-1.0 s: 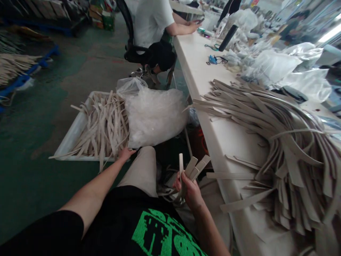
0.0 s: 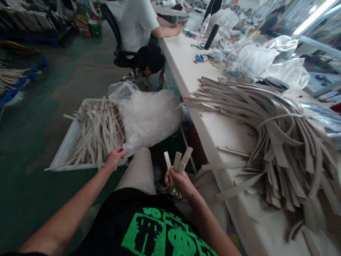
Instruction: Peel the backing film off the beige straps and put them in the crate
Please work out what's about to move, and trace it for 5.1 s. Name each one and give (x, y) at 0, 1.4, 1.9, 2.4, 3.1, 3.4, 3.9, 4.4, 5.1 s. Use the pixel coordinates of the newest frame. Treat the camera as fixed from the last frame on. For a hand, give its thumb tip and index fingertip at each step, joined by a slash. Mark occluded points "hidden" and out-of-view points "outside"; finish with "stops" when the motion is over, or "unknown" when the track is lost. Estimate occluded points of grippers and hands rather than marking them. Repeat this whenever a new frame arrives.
bunch of beige straps: (176, 169) (206, 179) (228, 191) (265, 211) (173, 155) (167, 151) (164, 147) (163, 169) (157, 174)
translucent film strip: (127, 151) (142, 170) (141, 173) (140, 176) (151, 160) (151, 156) (148, 162) (135, 154) (136, 157)
left hand: (130, 150)/(126, 151) (109, 158)/(106, 152) unknown
right hand: (170, 169)/(166, 176) (209, 166)/(205, 167) unknown

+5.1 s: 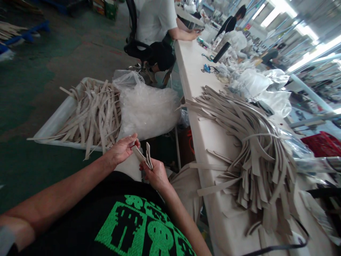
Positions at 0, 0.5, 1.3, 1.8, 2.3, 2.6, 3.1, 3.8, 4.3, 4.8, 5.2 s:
bunch of beige straps: (149, 162) (148, 162) (160, 157) (151, 161) (165, 149) (167, 152) (171, 147) (171, 148) (159, 169) (160, 166) (162, 164)
translucent film strip: (133, 142) (134, 141) (137, 138) (138, 141) (145, 155) (149, 159) (154, 155) (155, 150) (149, 147) stops
left hand: (139, 134)/(135, 140) (142, 139)/(138, 143) (135, 138)/(136, 137) (141, 133)/(132, 140) (151, 165)/(150, 164) (152, 167)/(152, 167) (153, 162)/(150, 162) (154, 155)/(152, 155) (152, 148)/(150, 150) (150, 147)/(149, 150) (148, 144)/(148, 146)
right hand: (141, 163)/(140, 169) (142, 165)/(140, 170) (152, 156)/(148, 162) (148, 165)/(145, 166) (158, 150)/(150, 153) (158, 152)/(150, 157) (163, 147)/(157, 149) (164, 147)/(158, 151) (152, 171)/(151, 179) (156, 169)/(154, 174) (155, 165)/(153, 172)

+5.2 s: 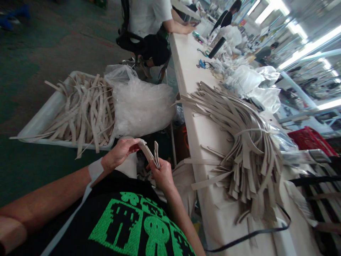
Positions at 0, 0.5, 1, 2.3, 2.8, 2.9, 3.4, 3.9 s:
bunch of beige straps: (157, 161) (155, 162) (154, 155) (140, 143) (144, 150) (142, 147) (145, 156) (142, 152)
single beige strap: hidden hidden hidden (131, 139) (129, 147) (127, 144) (130, 153) (130, 152)
translucent film strip: (141, 143) (142, 143) (142, 147) (119, 129) (89, 118) (108, 130) (112, 138) (113, 141)
left hand: (142, 140)/(142, 143) (143, 142)/(143, 144) (148, 152)/(147, 157) (122, 134)/(124, 133) (123, 144)/(125, 138) (126, 148)/(129, 144) (125, 149)/(126, 144) (131, 154)/(132, 151)
right hand: (150, 162)/(148, 169) (149, 161)/(148, 168) (146, 154)/(145, 163) (128, 145)/(131, 155) (133, 150)/(139, 162) (131, 150)/(136, 162) (130, 155)/(134, 165) (131, 154)/(136, 166)

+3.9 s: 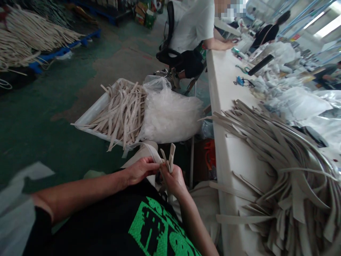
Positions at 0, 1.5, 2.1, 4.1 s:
bunch of beige straps: (169, 164) (173, 175) (192, 175) (196, 158)
single beige strap: (159, 161) (166, 173) (131, 167) (84, 123)
translucent film strip: (147, 147) (157, 156) (135, 174) (84, 123)
left hand: (161, 164)/(160, 160) (165, 167)/(164, 164) (134, 113)/(138, 114) (90, 97)/(91, 76)
right hand: (161, 164)/(161, 176) (164, 169)/(160, 167) (178, 174)/(169, 177) (187, 153)/(181, 153)

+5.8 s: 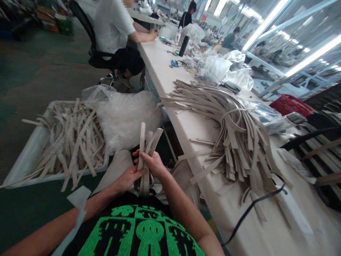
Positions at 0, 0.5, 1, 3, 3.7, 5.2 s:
bunch of beige straps: (149, 151) (161, 145) (156, 147) (143, 150) (142, 150) (149, 150)
translucent film strip: (77, 206) (77, 206) (131, 187) (133, 163) (130, 166) (134, 160)
right hand: (142, 151)/(138, 152) (155, 142)/(155, 151) (148, 151)/(147, 155) (131, 158)/(139, 165) (133, 153)/(134, 161) (138, 157)/(144, 159)

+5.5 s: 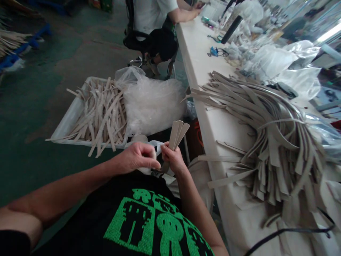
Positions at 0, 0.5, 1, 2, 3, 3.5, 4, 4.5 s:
bunch of beige straps: (174, 142) (169, 141) (155, 151) (151, 150) (155, 148) (159, 152) (159, 150) (173, 156)
translucent film strip: (156, 146) (149, 147) (130, 125) (130, 134) (111, 116) (129, 137) (134, 135) (135, 139)
left hand: (159, 164)/(147, 164) (151, 153)/(145, 154) (133, 125)/(131, 129) (137, 135)/(135, 139) (138, 140)/(138, 142) (139, 140)/(139, 143) (141, 140)/(141, 142) (146, 143)/(144, 145)
right hand: (161, 145)/(164, 149) (164, 143)/(157, 147) (146, 153)/(148, 165) (142, 154)/(142, 161) (145, 149)/(152, 158) (147, 151)/(152, 160) (151, 152)/(155, 160) (164, 156)/(173, 165)

